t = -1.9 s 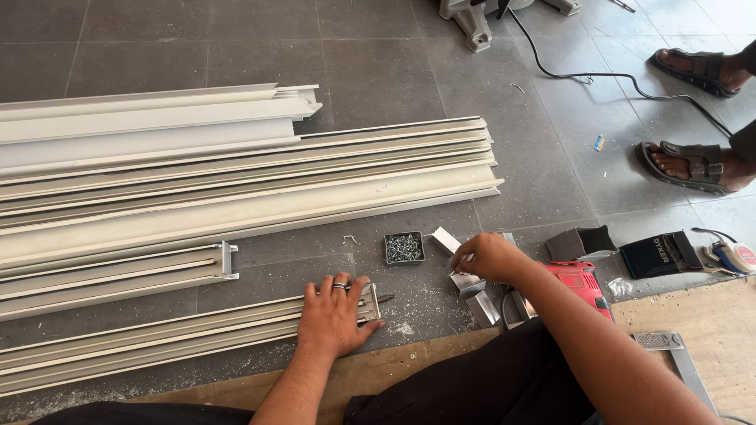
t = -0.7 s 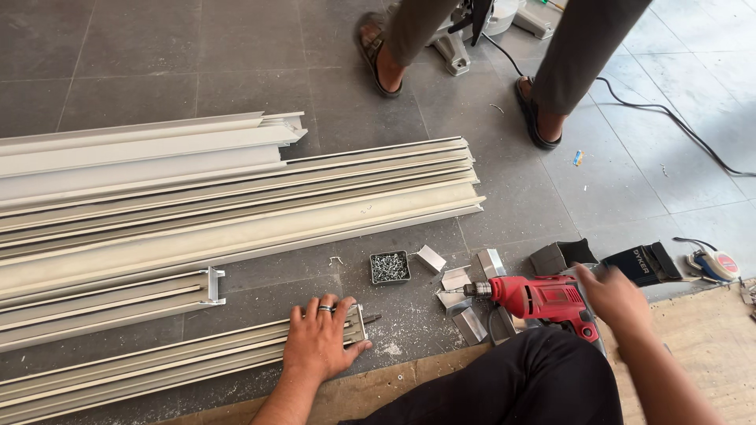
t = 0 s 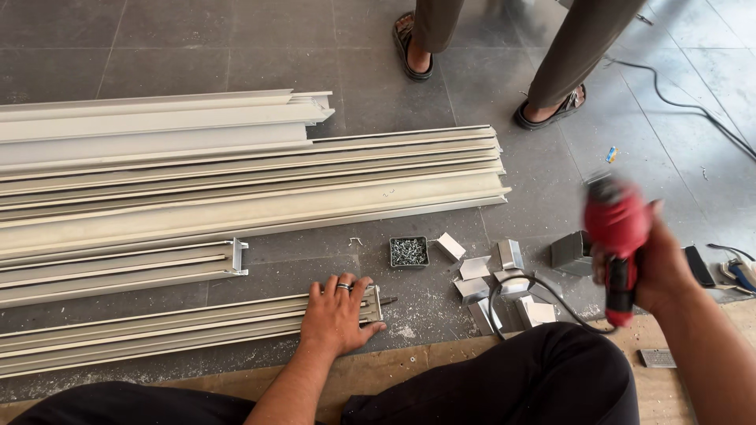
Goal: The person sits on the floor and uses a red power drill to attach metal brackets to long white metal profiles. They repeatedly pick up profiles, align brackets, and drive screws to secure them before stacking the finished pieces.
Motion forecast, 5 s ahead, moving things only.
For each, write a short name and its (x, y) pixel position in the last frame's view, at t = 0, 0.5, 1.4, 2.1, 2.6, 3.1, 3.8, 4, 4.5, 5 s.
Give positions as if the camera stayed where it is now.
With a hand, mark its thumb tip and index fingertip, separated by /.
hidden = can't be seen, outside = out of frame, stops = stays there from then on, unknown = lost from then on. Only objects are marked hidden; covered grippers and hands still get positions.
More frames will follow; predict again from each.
red power drill: (617, 230) (497, 212) (414, 276) (376, 286) (348, 289) (284, 269) (298, 277) (325, 281) (487, 234) (466, 264)
long white grooved metal profile: (189, 328) (179, 334) (184, 334) (185, 334) (177, 330) (166, 329) (174, 326) (180, 325) (201, 329) (194, 326)
right hand: (663, 202)/(597, 226) (577, 237)/(536, 191) (452, 307)/(438, 252) (424, 316)/(409, 266) (439, 323)/(392, 280) (428, 309)/(383, 292) (429, 310)/(397, 302) (434, 306)/(386, 294) (524, 256)/(510, 244) (471, 296)/(460, 254)

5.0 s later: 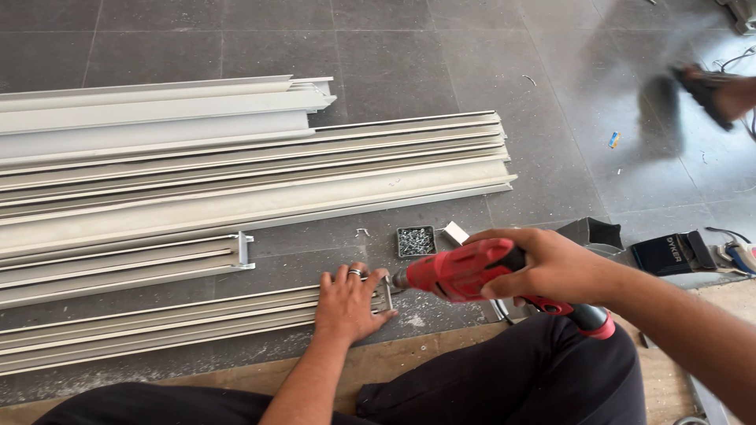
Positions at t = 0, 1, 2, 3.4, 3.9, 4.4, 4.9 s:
red power drill: (478, 272) (407, 302) (505, 252) (485, 257) (481, 261) (504, 258) (448, 270)
long white grooved metal profile: (195, 323) (177, 328) stops
left hand: (395, 316)/(380, 271) (394, 317)/(382, 271) (375, 278)/(375, 254) (362, 207)/(368, 205) (360, 219)/(365, 218) (383, 329)/(378, 256) (379, 322)/(387, 267)
right hand: (477, 292)/(466, 246) (400, 330)/(404, 275) (528, 244)/(508, 236) (507, 254)/(480, 259) (506, 256)/(480, 262) (530, 258)/(504, 258) (454, 289)/(445, 247)

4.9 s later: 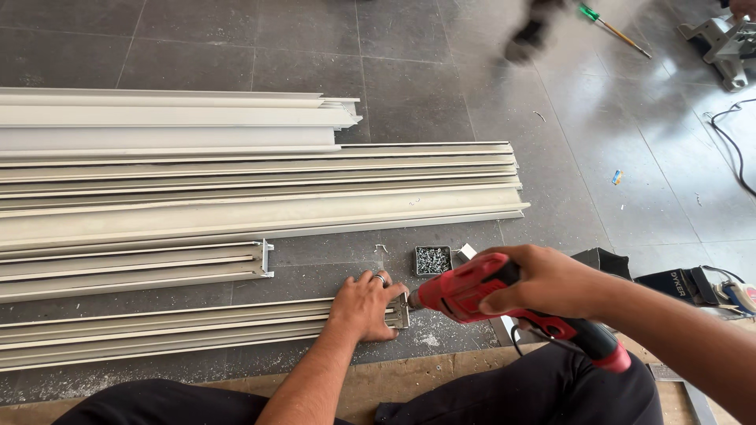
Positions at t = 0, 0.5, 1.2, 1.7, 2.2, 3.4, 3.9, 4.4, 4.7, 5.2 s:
red power drill: (478, 289) (447, 282) (419, 298) (419, 294) (424, 294) (597, 320) stops
long white grooved metal profile: (203, 329) (207, 329) (187, 331) (198, 332) (201, 331) (181, 341) (89, 353) (69, 324) outside outside
left hand: (392, 340)/(402, 286) (393, 341)/(401, 286) (391, 345)/(404, 297) (395, 342)/(407, 291) (397, 338)/(403, 287) (306, 280)/(296, 273) (164, 292)/(147, 306) (27, 302)/(70, 310) outside unknown
right hand: (485, 308)/(472, 268) (450, 306)/(446, 269) (457, 316)/(407, 290) (456, 307)/(404, 287) (464, 303)/(411, 286) (567, 295)/(580, 290) (364, 348)/(357, 296) (407, 301)/(401, 243) (376, 286)/(379, 230) (439, 128)/(412, 116)

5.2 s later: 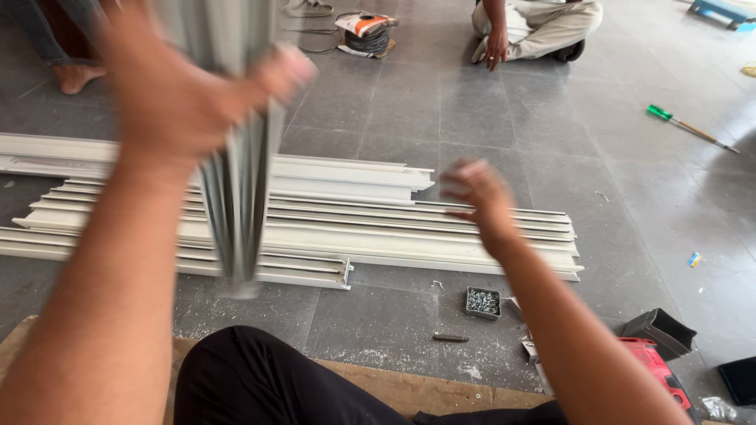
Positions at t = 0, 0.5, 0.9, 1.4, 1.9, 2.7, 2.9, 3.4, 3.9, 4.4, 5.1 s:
long white grooved metal profile: (230, 83) (437, 261) (390, 290) (312, 294) (290, 320) (286, 315) (291, 316) (289, 315) stops
small metal angle bracket: (517, 306) (517, 306) (517, 306) (517, 306) (517, 306) (513, 292) (489, 301) (467, 317) (452, 327) (469, 332) (474, 325)
left hand: (285, 70)/outside (330, 290)/(340, 228) (273, 309)/(289, 261) (302, 318)/(312, 272) (345, 341)/(356, 306) (390, 353)/(397, 308) (392, 348)/(399, 308) (395, 348)/(403, 309) (393, 347)/(402, 312) (398, 352)/(403, 310) (408, 354)/(404, 311)
right hand: (467, 168)/(455, 165) (652, 258)/(599, 237) (536, 285)/(509, 277) (483, 304)/(465, 316) (476, 330)/(468, 335) (503, 297)/(517, 292) (481, 306)/(496, 295) (469, 318)/(479, 328) (454, 332)/(465, 337) (472, 338)/(481, 338) (487, 326)/(480, 324)

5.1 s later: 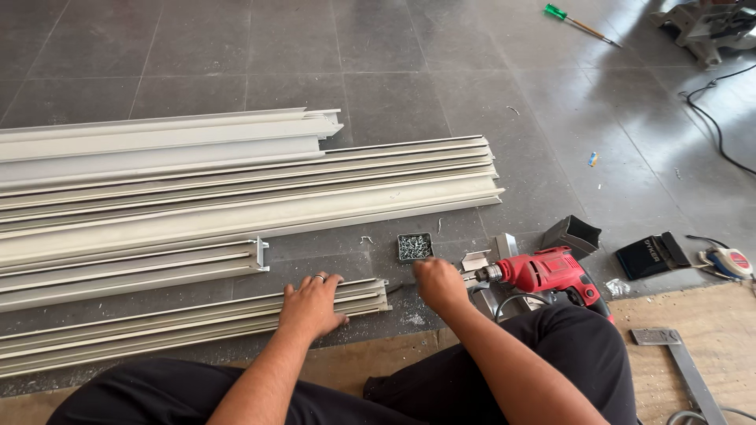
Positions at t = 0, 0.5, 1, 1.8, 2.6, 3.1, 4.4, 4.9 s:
long white grooved metal profile: (195, 327) (190, 328) (176, 328) (190, 323) stops
small metal angle bracket: (413, 274) (415, 268) (405, 278) (392, 279) (367, 283) (369, 283) (370, 277) (364, 271)
left hand: (349, 323)/(339, 278) (344, 327)/(338, 279) (344, 325)/(334, 276) (380, 295)/(360, 267) (368, 283)/(366, 285) (367, 283)/(362, 285) (368, 279)/(363, 279) (361, 271)/(363, 278)
right hand: (426, 272)/(419, 271) (419, 272)/(421, 267) (407, 277)/(404, 267) (400, 288)/(401, 270) (385, 286)/(385, 289) (392, 290)/(389, 286) (387, 279)/(389, 280) (442, 245)/(436, 243)

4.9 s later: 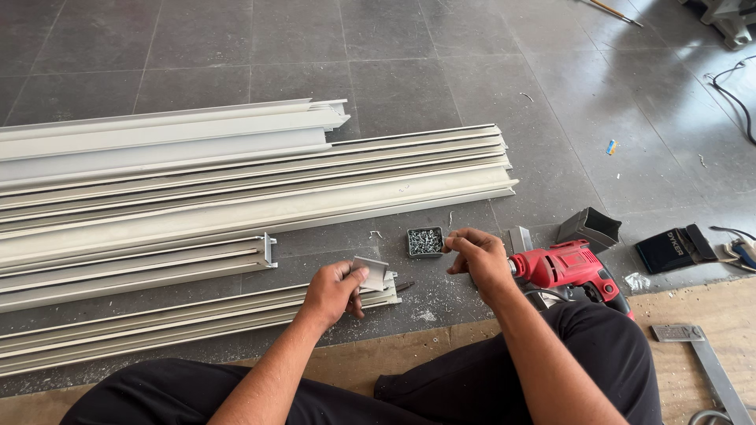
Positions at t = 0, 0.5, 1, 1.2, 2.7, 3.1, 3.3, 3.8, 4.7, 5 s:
long white grooved metal profile: (198, 323) (198, 323) (205, 325) (204, 323) (217, 319) (220, 320) (223, 319) stops
small metal angle bracket: (370, 274) (379, 284) (402, 286) (400, 287) (392, 289) stops
left hand: (366, 271)/(368, 278) (374, 280)/(373, 269) (359, 318)/(355, 271) (358, 318)/(355, 271) (401, 313)/(386, 271) (401, 312)/(386, 273) (401, 310)/(386, 271) (401, 311)/(382, 267) (409, 307)/(385, 267) (408, 304)/(385, 265)
right hand: (448, 243)/(442, 241) (389, 279)/(392, 272) (412, 282)/(418, 286) (409, 283)/(415, 287) (406, 293)/(408, 288) (410, 292)/(409, 285) (411, 291)/(411, 284) (411, 288)/(407, 273) (427, 255)/(426, 245) (420, 249)/(421, 243)

